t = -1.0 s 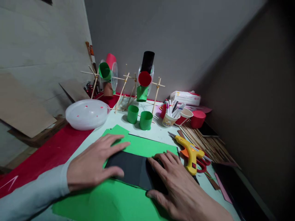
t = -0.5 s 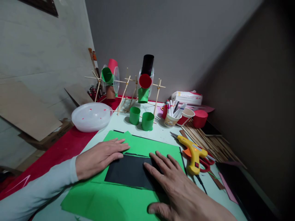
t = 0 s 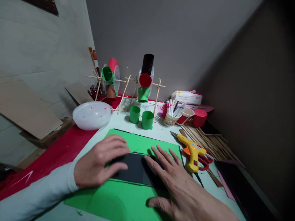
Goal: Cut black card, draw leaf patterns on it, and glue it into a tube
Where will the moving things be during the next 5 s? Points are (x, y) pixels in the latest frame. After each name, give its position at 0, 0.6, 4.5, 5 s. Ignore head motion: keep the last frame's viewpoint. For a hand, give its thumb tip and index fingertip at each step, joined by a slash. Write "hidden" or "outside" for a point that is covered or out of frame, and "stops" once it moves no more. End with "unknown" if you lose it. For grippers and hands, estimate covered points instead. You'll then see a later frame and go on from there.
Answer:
black card piece: (136, 169) (138, 163) (142, 162) (142, 162)
white marker with teal band and purple tip: hidden hidden (193, 98) (171, 127)
small white marker cap: hidden hidden (208, 89) (196, 125)
left hand: (127, 166)/(132, 156) (141, 204)/(147, 199) unknown
right hand: (148, 206)/(144, 158) (153, 192)/(137, 170) (203, 85)/(205, 83) (189, 124)/(189, 123)

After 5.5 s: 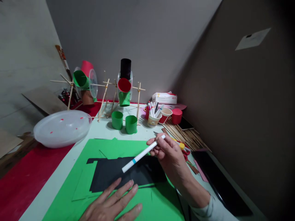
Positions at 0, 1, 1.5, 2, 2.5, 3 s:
white marker with teal band and purple tip: (144, 153) (128, 196) (124, 209) (115, 194) (106, 179) (109, 178)
small white marker cap: (162, 138) (142, 163) (164, 141) (154, 149) (136, 198) (136, 189)
left hand: (119, 212)/(143, 208) (131, 204)/(126, 213) (132, 212)/outside unknown
right hand: (158, 136)/(157, 142) (137, 170)/(134, 174) (162, 141)/(159, 145) (150, 150)/(148, 149) (133, 203)/(134, 199) (138, 192)/(137, 198)

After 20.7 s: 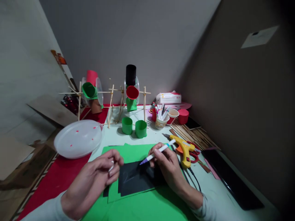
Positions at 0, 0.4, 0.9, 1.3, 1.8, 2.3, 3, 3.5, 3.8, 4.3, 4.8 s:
white marker with teal band and purple tip: (158, 152) (183, 164) (177, 176) (181, 162) (175, 155) (177, 155) (180, 150) (182, 155) (180, 155) (170, 157) (169, 161)
small white marker cap: (111, 167) (133, 159) (140, 158) (138, 157) (143, 163) (146, 167) (143, 155) (146, 157) (146, 156) (145, 158) (145, 160)
left hand: (119, 163)/(120, 160) (138, 149)/(142, 149) (141, 146)/(147, 149) (142, 145)/(139, 148) (153, 165)/(149, 152) (159, 174)/(153, 157) (148, 152)/(144, 152) (151, 152)/(144, 156) (152, 151)/(144, 156) (150, 151)/(140, 158) (150, 153)/(140, 161)
right hand: (154, 150)/(152, 155) (168, 161)/(166, 163) (160, 171)/(162, 172) (166, 159)/(167, 160) (167, 153)/(166, 158) (169, 152)/(169, 157) (173, 148)/(172, 153) (171, 152)/(171, 156) (169, 153)/(169, 157) (159, 155)/(159, 161) (156, 158)/(156, 164)

